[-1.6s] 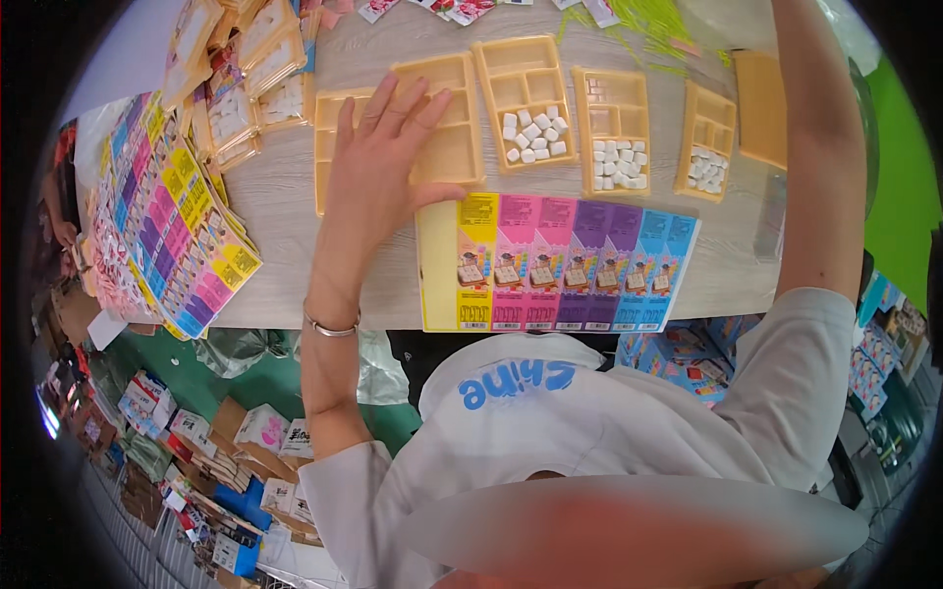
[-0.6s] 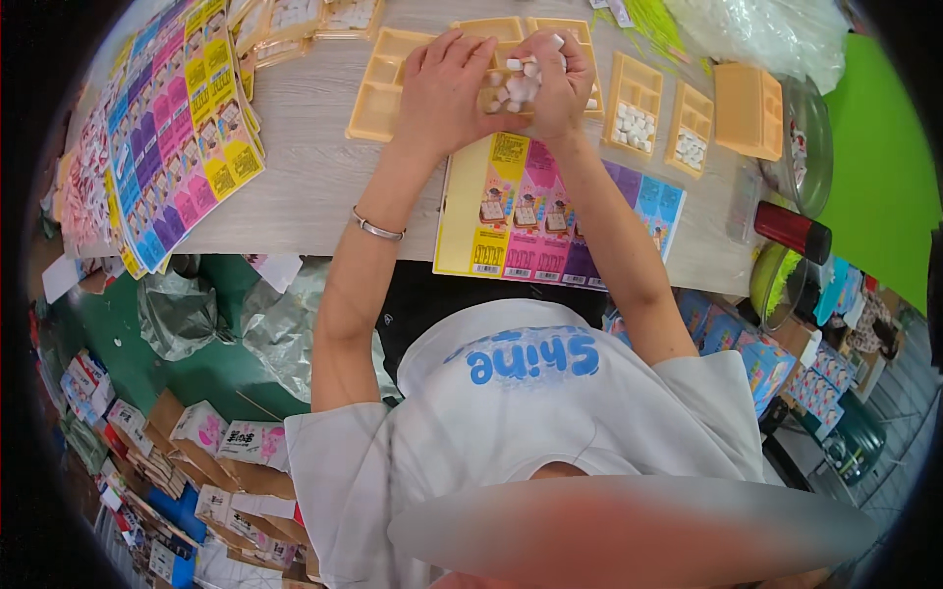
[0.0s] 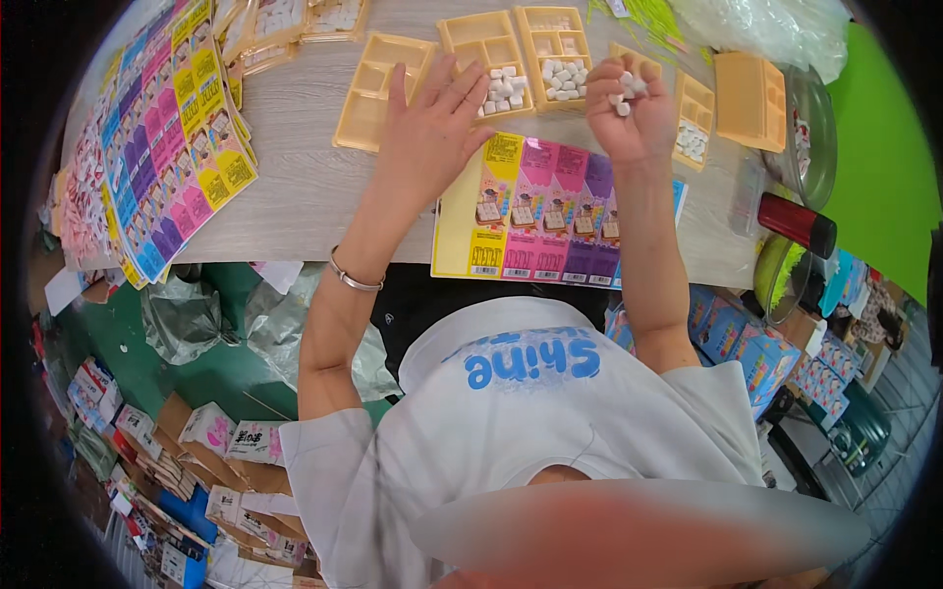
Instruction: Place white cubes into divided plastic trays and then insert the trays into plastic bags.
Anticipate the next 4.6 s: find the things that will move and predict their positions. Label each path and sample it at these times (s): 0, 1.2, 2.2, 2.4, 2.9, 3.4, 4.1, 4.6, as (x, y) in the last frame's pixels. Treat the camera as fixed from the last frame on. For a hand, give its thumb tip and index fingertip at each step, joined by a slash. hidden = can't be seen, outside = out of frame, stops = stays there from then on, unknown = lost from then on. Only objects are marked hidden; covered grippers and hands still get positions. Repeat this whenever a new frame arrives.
handful of white cubes: (626, 91) hidden hidden (622, 79) (622, 61) (610, 77) (590, 72) (613, 79)
left hand: (490, 129)/(489, 78) (524, 141)/(520, 77) (500, 117)/(498, 69) (520, 142)/(512, 79) (552, 96)/(545, 84) (564, 93)/(579, 74) (558, 103)/(563, 80) (536, 78)/(546, 54)
right hand: (638, 58)/(634, 59) (580, 62)/(565, 51) (579, 50)/(569, 49) (618, 53)/(603, 52) (606, 62)/(592, 60) (600, 83)/(606, 78) (580, 76)/(586, 66) (603, 74)/(582, 66)

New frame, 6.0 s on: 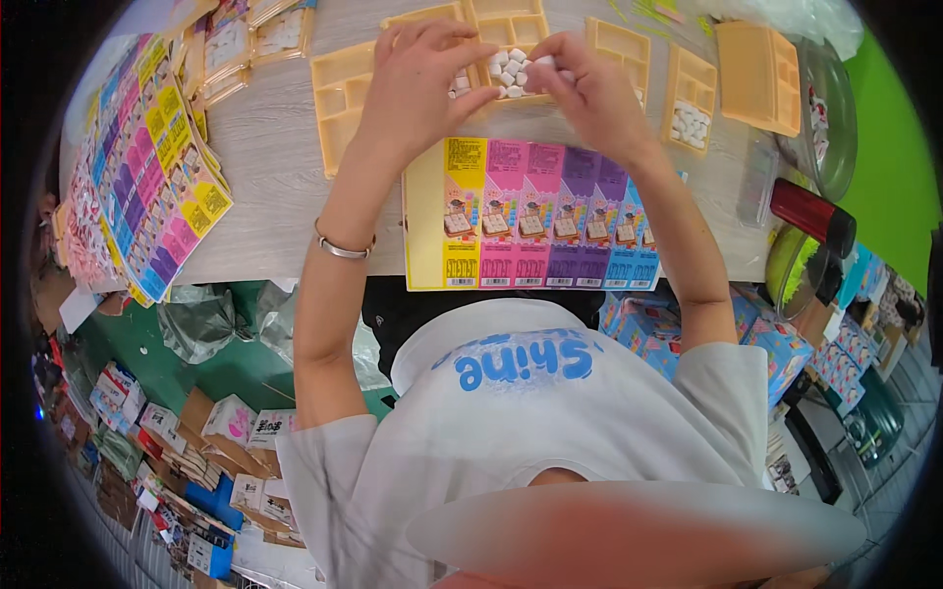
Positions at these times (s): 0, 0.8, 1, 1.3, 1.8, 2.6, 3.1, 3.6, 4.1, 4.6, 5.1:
yellow divided plastic tray: (345, 106) (345, 106) (345, 106) (345, 106) (345, 106) (345, 106) (345, 106) (361, 104) (360, 106) (366, 98) (365, 98)
handful of white cubes: (556, 69) (656, 64) (680, 65) (620, 80) (474, 103) (458, 103) (448, 84) stops
left hand: (485, 88)/(488, 47) (505, 113)/(502, 54) (544, 128)/(529, 56) (451, 82)/(429, 15) (453, 110)/(460, 76) (455, 113)/(453, 76) (466, 121)/(460, 67) (386, 130)/(344, 68) (391, 159)/(353, 100) (401, 146)/(354, 102) (409, 148)/(358, 101)
right hand: (530, 68)/(523, 52) (542, 71)/(533, 63) (670, 40)/(647, 27) (613, 67)/(587, 57) (485, 113)/(478, 88) (482, 109)/(479, 92) (519, 86)/(510, 68) unknown

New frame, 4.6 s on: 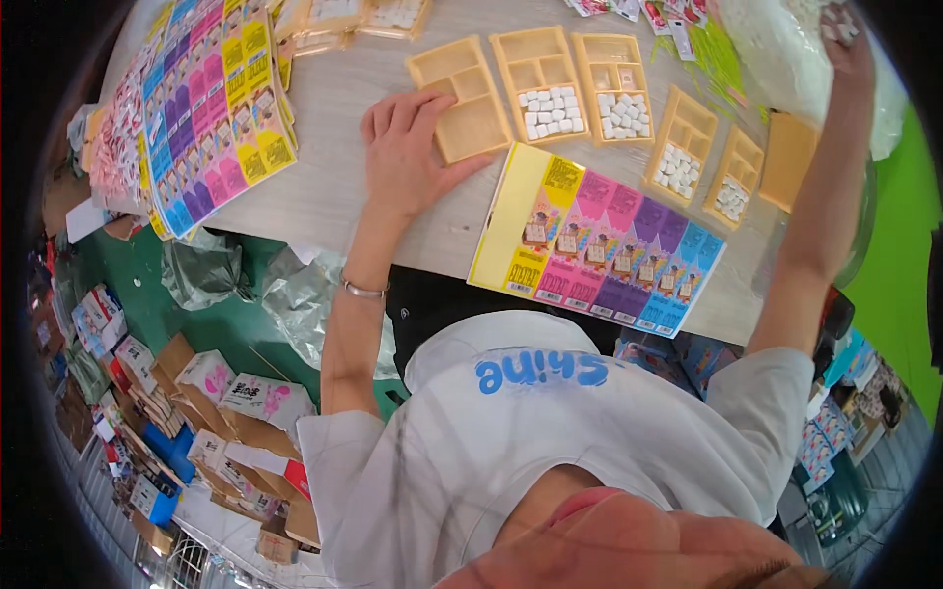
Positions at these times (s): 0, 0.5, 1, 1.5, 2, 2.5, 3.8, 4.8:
handful of white cubes: (838, 24) (498, 101) (481, 118) (470, 133) (470, 133) (470, 133) (463, 131) (474, 132)
left hand: (481, 155)/(450, 101) (489, 158)/(453, 101) (489, 161)/(454, 105) (488, 164)/(454, 102) (474, 155)/(473, 125) (489, 189)/(481, 135) (458, 152)/(443, 115) (451, 158)/(449, 117)

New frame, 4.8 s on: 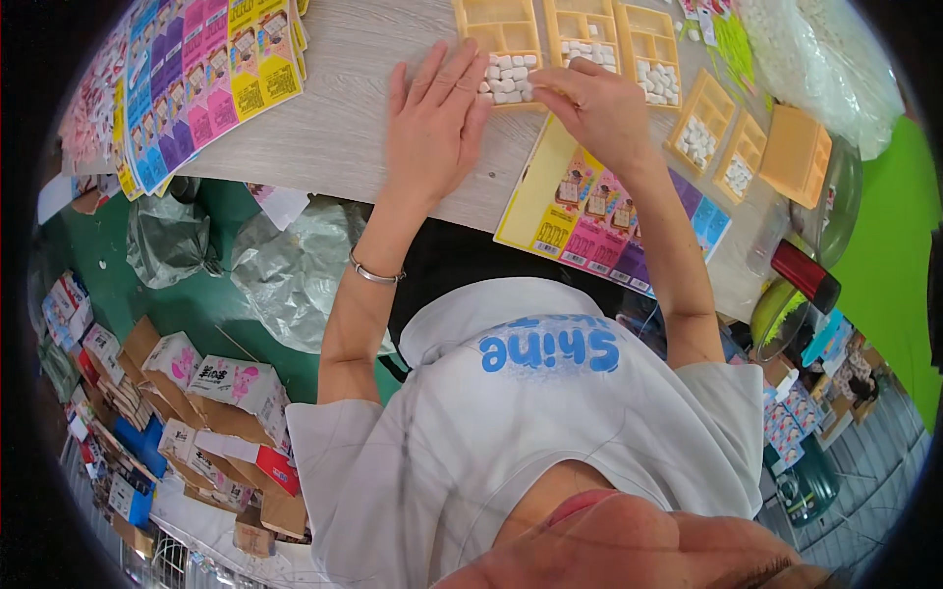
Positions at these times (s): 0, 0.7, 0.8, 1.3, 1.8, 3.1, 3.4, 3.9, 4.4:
left hand: (484, 104)/(492, 59) (465, 94)/(479, 49) (465, 95)/(480, 49) (536, 118)/(518, 46) (516, 101)/(479, 24) (515, 83)/(534, 51) (517, 78)/(535, 46) (514, 78)/(535, 43) (500, 106)/(508, 58)
right hand: (537, 91)/(532, 73) (496, 89)/(491, 82) (498, 90)/(492, 82) (712, 55)/(697, 41) (719, 38)/(712, 32) (608, 72)/(613, 50) (525, 103)/(527, 88) (545, 107)/(544, 95) (594, 26)/(601, 26)

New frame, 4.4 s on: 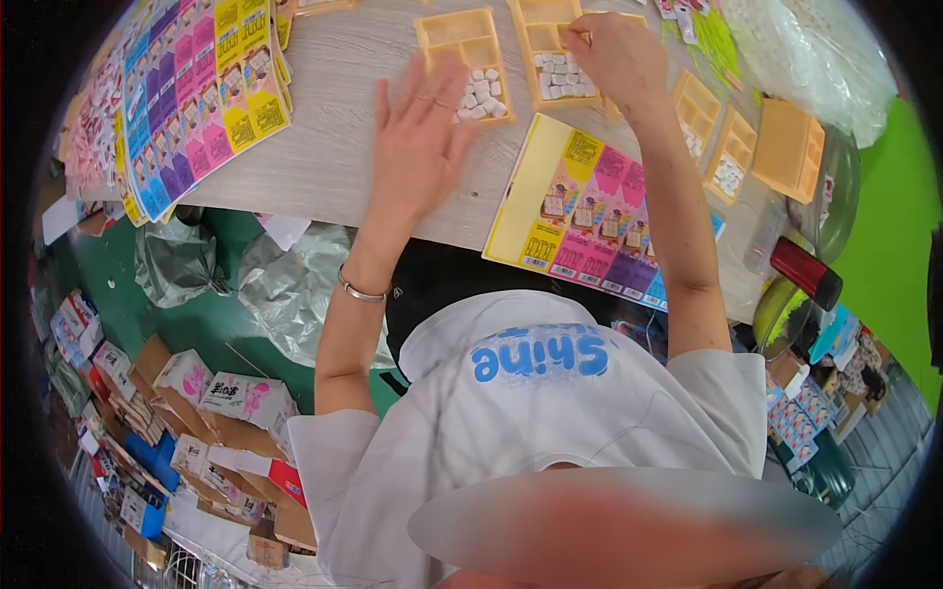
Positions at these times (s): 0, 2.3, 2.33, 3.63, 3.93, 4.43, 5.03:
yellow divided plastic tray: (625, 62) (625, 62) (625, 62) (625, 62) (625, 62) (629, 67) (638, 77)
left hand: (477, 125)/(480, 77) (540, 103)/(534, 49) (540, 102)/(535, 49) (576, 154)/(590, 74) (617, 132)/(630, 93) (606, 108)/(616, 101) (601, 115)/(611, 108)
right hand: (567, 35)/(575, 35) (540, 79)/(539, 63) (539, 81)/(537, 64) (754, 133)/(746, 118) (746, 161)/(740, 151) (645, 103)/(646, 87) (647, 106)/(634, 82)

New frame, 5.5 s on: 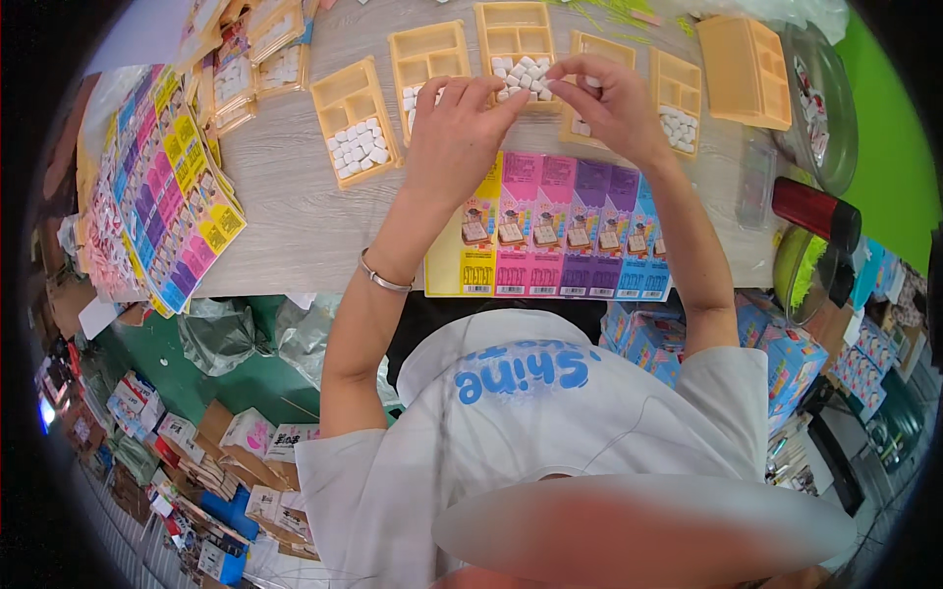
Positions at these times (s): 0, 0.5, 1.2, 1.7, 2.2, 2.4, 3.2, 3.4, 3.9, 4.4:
left hand: (504, 116)/(516, 97) (529, 91)/(535, 57) (527, 85)/(534, 54) (512, 75)/(517, 44) (503, 87)/(514, 58) (505, 86)/(516, 57) (581, 149)/(593, 108) (584, 138)/(597, 123) (586, 137)/(591, 124) (585, 145)/(587, 133)
right hand: (553, 88)/(550, 80) (565, 95)/(563, 86) (542, 108)/(542, 99) (585, 89)/(576, 70) (532, 106)/(531, 88) (533, 109)/(530, 96) (700, 126)/(686, 109) (645, 126)/(639, 116) (626, 136)/(626, 127) (605, 147)/(609, 139)

